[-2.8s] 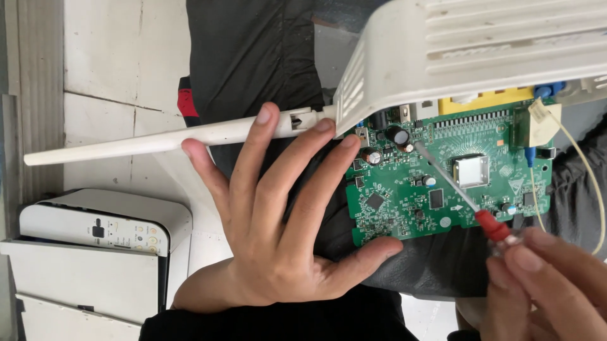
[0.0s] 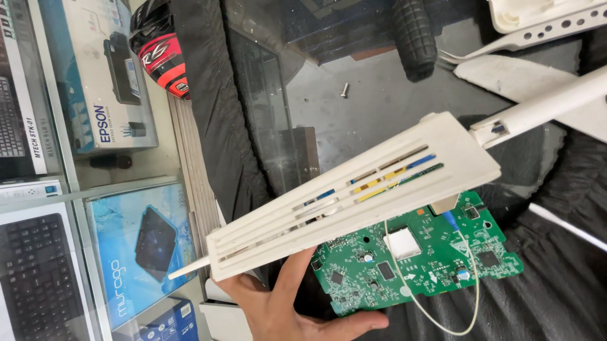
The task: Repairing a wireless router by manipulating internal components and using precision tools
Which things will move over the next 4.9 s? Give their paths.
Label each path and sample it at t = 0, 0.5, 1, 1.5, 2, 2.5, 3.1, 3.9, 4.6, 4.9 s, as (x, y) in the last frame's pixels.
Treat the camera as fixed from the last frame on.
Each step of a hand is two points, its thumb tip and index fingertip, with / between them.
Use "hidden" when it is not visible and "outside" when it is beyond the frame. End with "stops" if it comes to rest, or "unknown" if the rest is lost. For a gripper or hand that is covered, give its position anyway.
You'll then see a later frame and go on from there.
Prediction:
white router casing with antennas: (356, 194) (349, 191) (331, 171) (331, 171) (331, 171) (331, 171) (327, 156) (333, 134) (341, 132) (342, 131)
left hand: (382, 310)/(303, 236) (375, 320)/(297, 242) outside/(273, 320) outside outside outside outside/(130, 318) (140, 298)/(130, 271) (150, 282)/(137, 250) (157, 282)/(137, 247)

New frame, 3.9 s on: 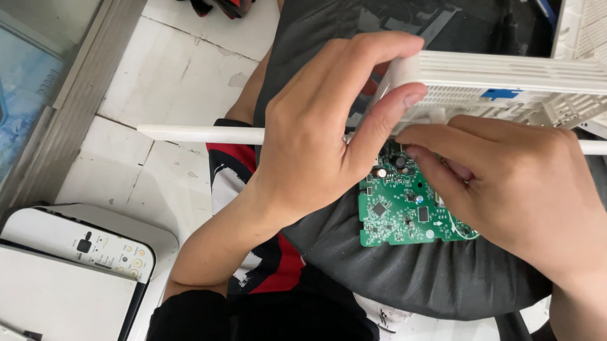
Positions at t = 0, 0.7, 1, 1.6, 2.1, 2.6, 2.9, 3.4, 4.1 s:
left hand: (413, 84)/(415, 52) (410, 80)/(409, 42) (407, 87)/(404, 41) (398, 85)/(388, 46) (392, 84)/(388, 48) (391, 83)/(386, 49) (392, 79)/(387, 47) stops
right hand: (421, 140)/(405, 136) (415, 138)/(408, 142) (417, 137)/(410, 141) (384, 161)/(440, 184) (382, 160)/(435, 185) (386, 167)/(433, 184) (391, 167)/(435, 185) (388, 170)/(436, 186) (383, 173)/(430, 186)

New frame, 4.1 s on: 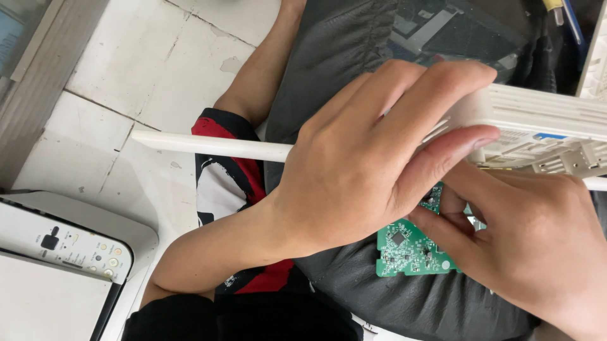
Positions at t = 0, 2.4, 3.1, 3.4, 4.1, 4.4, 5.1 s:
white router casing with antennas: (539, 121) (521, 199) (525, 140) (521, 139) (560, 146) (565, 141) (556, 141)
left hand: (494, 129)/(480, 87) (421, 203)/(439, 160) (429, 162)/(424, 120) (413, 158)/(414, 115) (414, 157)/(425, 122) (417, 159)/(424, 127) (412, 158)/(418, 126)

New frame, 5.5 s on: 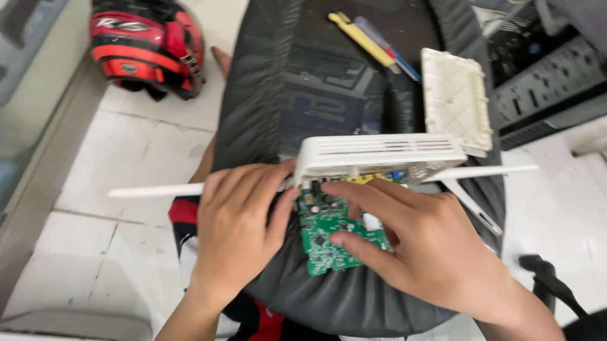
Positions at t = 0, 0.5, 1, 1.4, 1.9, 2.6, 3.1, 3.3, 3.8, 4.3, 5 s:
white router casing with antennas: (381, 156) (371, 161) (364, 160) (358, 157) (350, 158) (360, 158) (358, 161) (368, 159) stops
left hand: (294, 186)/(296, 165) (303, 187)/(297, 172) (303, 187)/(294, 179) (302, 187)/(291, 180) (304, 189)/(293, 175) (308, 194)/(299, 182) (301, 199)/(290, 179) (312, 206)/(298, 180) (303, 213)/(287, 180) (291, 222)/(274, 184) (295, 236)/(276, 200)
right hand: (338, 233)/(326, 188) (427, 290)/(414, 250) (485, 281)/(471, 274) (484, 277)/(473, 270) (494, 275)/(481, 267) (481, 276)/(473, 270) (514, 267)/(516, 264) (519, 266)/(516, 264) (513, 258)/(517, 257) (486, 240)/(498, 233) (485, 239)/(488, 235)

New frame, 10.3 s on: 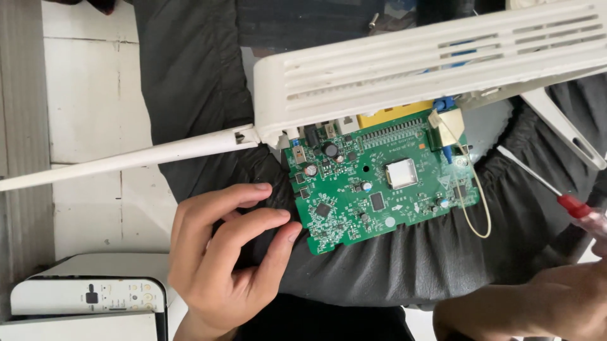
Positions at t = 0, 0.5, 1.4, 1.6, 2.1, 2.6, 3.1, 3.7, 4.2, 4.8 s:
blue fiber connector with thin white cable: (443, 104) (443, 104) (442, 112) (491, 115) (561, 244) (469, 320) (446, 333) (444, 330) (455, 322) (444, 322)
left hand: (293, 219)/(281, 215) (298, 213)/(284, 213) (301, 216)/(285, 214) (297, 216)/(283, 214) (301, 246)/(284, 236) outside/(483, 326) outside/(447, 340) outside/(445, 330) outside/(451, 316) outside/(440, 320)

